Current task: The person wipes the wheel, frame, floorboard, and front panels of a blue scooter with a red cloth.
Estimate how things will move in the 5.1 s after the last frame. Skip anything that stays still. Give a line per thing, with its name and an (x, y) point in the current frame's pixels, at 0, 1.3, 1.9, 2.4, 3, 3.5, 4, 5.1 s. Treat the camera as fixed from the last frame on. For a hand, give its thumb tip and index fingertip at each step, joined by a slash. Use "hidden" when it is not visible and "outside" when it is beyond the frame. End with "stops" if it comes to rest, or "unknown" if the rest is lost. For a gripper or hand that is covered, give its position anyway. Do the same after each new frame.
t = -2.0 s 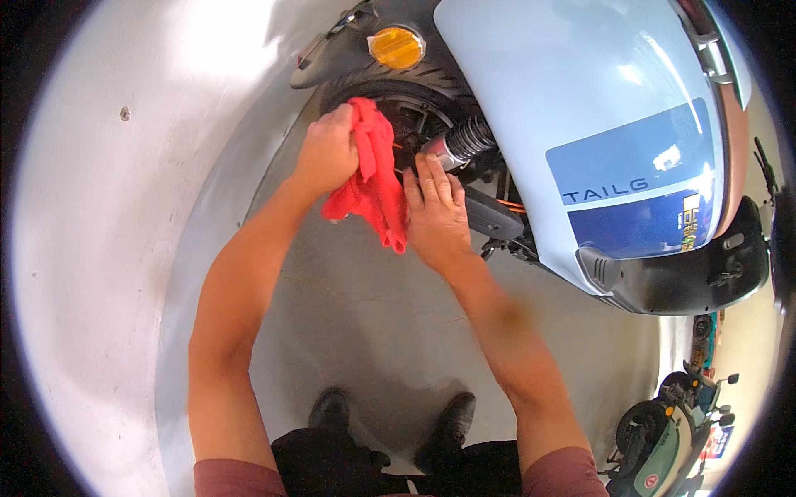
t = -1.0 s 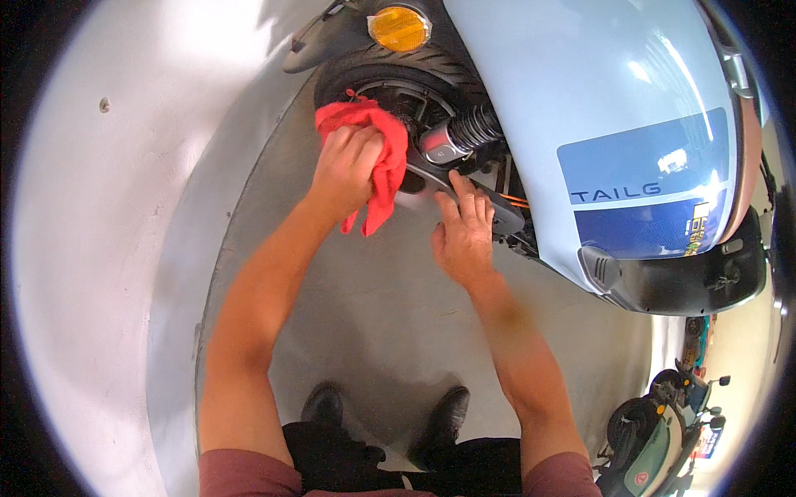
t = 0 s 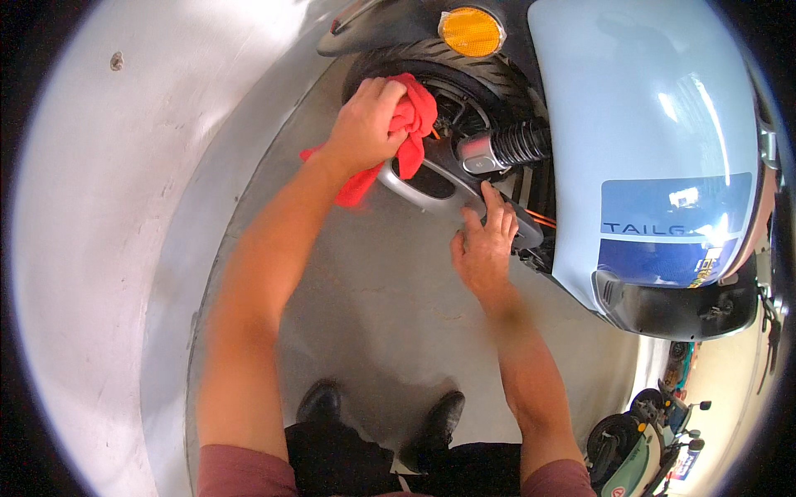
red cloth: (405, 122) (383, 183) (413, 227) (375, 147) (411, 169) (445, 230) (499, 261) (402, 298)
left hand: (404, 122)/(402, 91) (372, 142)/(378, 133) (387, 172)/(401, 166) (452, 160)/(437, 140) (399, 156)/(372, 132) (439, 196)/(464, 192) (493, 249)/(499, 233) (408, 242)/(414, 234)
right hand: (464, 235)/(465, 212) (466, 231)/(466, 212) (467, 233)/(467, 215) (459, 231)/(461, 204) (463, 233)/(468, 215) (477, 262)/(481, 238) (512, 277)/(511, 254) (421, 310)/(424, 253)

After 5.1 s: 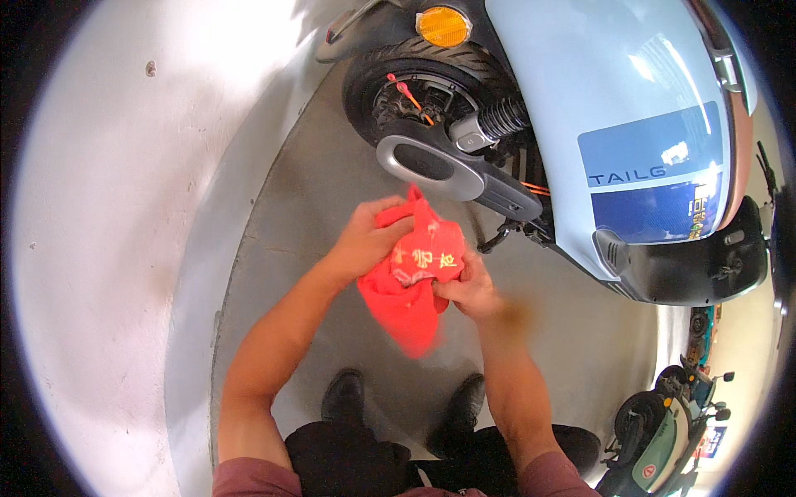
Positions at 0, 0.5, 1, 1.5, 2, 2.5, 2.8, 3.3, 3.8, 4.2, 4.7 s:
red cloth: (413, 273) (416, 264) (428, 279) (434, 268) (473, 233) (451, 239) (459, 206) (460, 97) (302, 205) (368, 91) (340, 203)
black scooter rear wheel: (425, 109) (415, 107) (428, 110) (424, 105) (424, 105) (420, 99) (421, 88) stops
left hand: (413, 221)/(418, 214) (470, 116)/(488, 77) (371, 74)/(359, 59) (331, 138)/(325, 123) (378, 152)/(383, 127) (453, 119)/(470, 92) (456, 219)/(459, 168) (449, 121)/(471, 106) (293, 166)/(290, 157) (352, 87)/(365, 66) (315, 170)/(317, 158)
right hand: (431, 282)/(428, 230) (433, 279)/(430, 241) (446, 292)/(444, 254) (447, 276)/(449, 251) (478, 248)/(498, 224) (459, 257)/(475, 228) (448, 235)/(470, 198) (416, 192)/(451, 135) (402, 270)/(393, 244) (410, 286)/(398, 268) (414, 259)/(426, 208)

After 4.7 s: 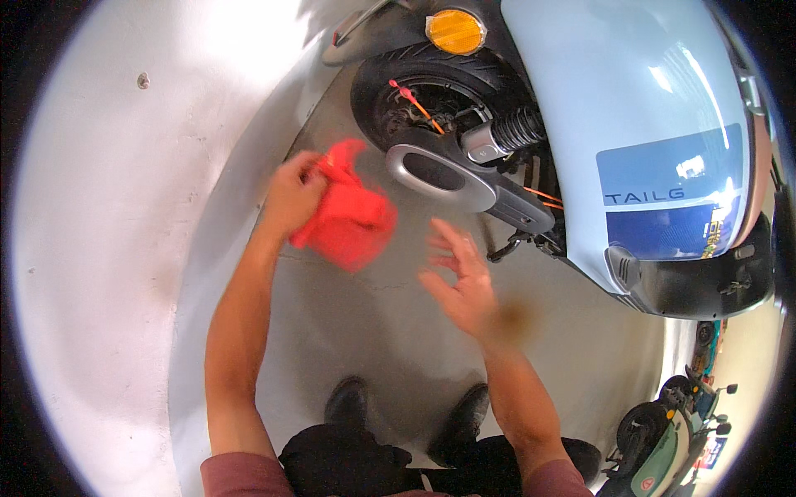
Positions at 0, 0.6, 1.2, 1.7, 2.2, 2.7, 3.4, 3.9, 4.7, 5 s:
red cloth: (346, 211) (410, 275) (423, 293) (431, 249) (379, 106) (439, 92) (467, 214) (432, 264) (437, 229) (466, 119)
left hand: (320, 177)/(322, 164) (472, 117)/(496, 85) (317, 119)/(313, 119) (428, 260)/(422, 212) (361, 95)/(366, 76) (411, 125)/(442, 85) (451, 217)/(473, 184) (461, 108)/(452, 54) (443, 261)/(427, 197) (451, 157)/(462, 102)
right hand: (420, 274)/(433, 221) (422, 287)/(423, 244) (434, 301)/(436, 263) (429, 271)/(442, 223) (400, 312)/(389, 288) (409, 316)/(398, 301) (458, 250)/(492, 194) (437, 300)/(454, 249) (423, 280)/(450, 223) (439, 288)/(436, 246)

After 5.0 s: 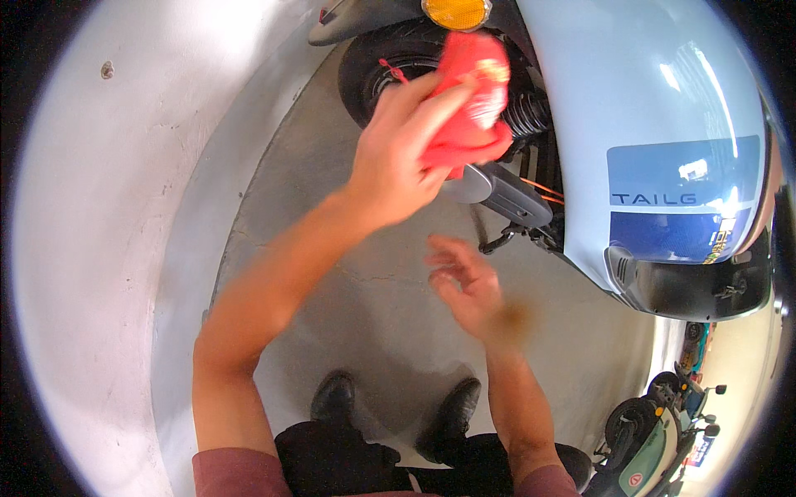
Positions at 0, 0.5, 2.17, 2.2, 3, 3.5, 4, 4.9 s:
red cloth: (470, 106) (422, 62) (438, 63) (440, 62) (415, 56) (358, 89) (337, 117) (455, 224)
left hand: (451, 146)/(467, 87) (402, 71)/(417, 28) (438, 81)/(477, 52) (445, 74)/(485, 48) (388, 77)/(408, 29) (337, 112)/(341, 65) (322, 117)/(336, 91) (440, 199)/(445, 194)
right hand: (432, 285)/(431, 240) (414, 307)/(399, 288) (432, 251)/(436, 203) (438, 238)/(444, 188) (474, 218)/(489, 168) (476, 220)/(489, 169) (475, 219)/(489, 167) (450, 296)/(456, 266)

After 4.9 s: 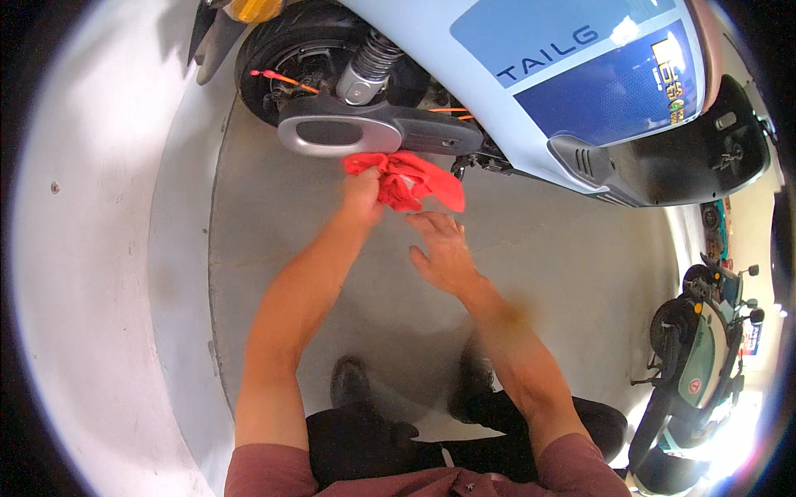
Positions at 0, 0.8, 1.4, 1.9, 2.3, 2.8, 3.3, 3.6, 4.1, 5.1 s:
red cloth: (404, 180) (433, 179) (454, 214) (467, 178) (497, 198) (455, 165) (577, 171) (567, 163) (620, 181) (621, 169)
left hand: (380, 162)/(383, 156) (400, 199)/(421, 182) (456, 235)/(456, 206) (378, 236)/(384, 223) (394, 230)/(398, 219) (388, 227)/(396, 214) (366, 242)/(375, 228) (408, 248)/(416, 231) (488, 238)/(497, 223) (613, 182)/(621, 177)
right hand: (416, 251)/(411, 219) (406, 241)/(415, 211) (450, 211)/(459, 194) (484, 166)/(496, 163) (509, 205)/(517, 189) (450, 174)/(478, 139) (565, 207)/(571, 168) (563, 186)/(567, 161) (626, 199)/(632, 186) (606, 192)/(619, 165)

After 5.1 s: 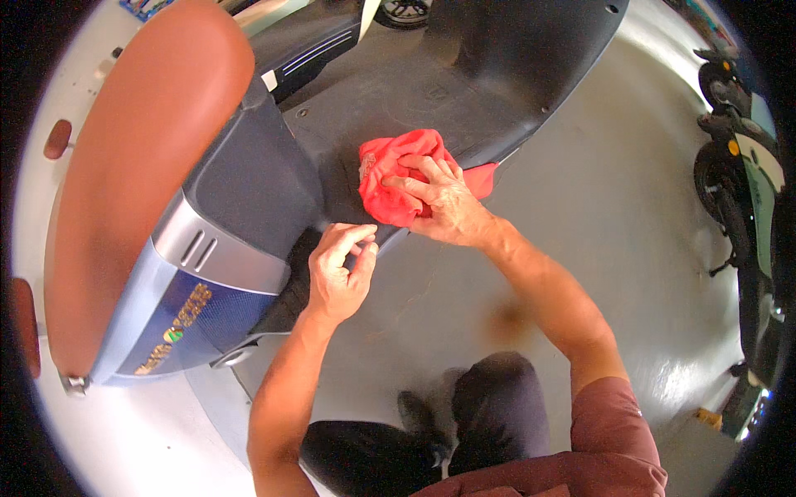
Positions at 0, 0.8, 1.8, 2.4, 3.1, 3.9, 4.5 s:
red cloth: (404, 174) (346, 136) (295, 113) (362, 163) (306, 124) (468, 140) (354, 92)
left hand: (368, 244)/(372, 227) (395, 239)/(398, 228) (388, 214)/(385, 208) (380, 211)/(379, 207) (382, 213)/(381, 207) (384, 204)/(381, 204) (380, 210)/(379, 207)
right hand: (409, 222)/(388, 184) (335, 168)/(318, 147) (268, 131)/(253, 112) (384, 180)/(355, 172) (279, 158)/(252, 145) (476, 177)/(456, 144) (339, 104)/(332, 91)

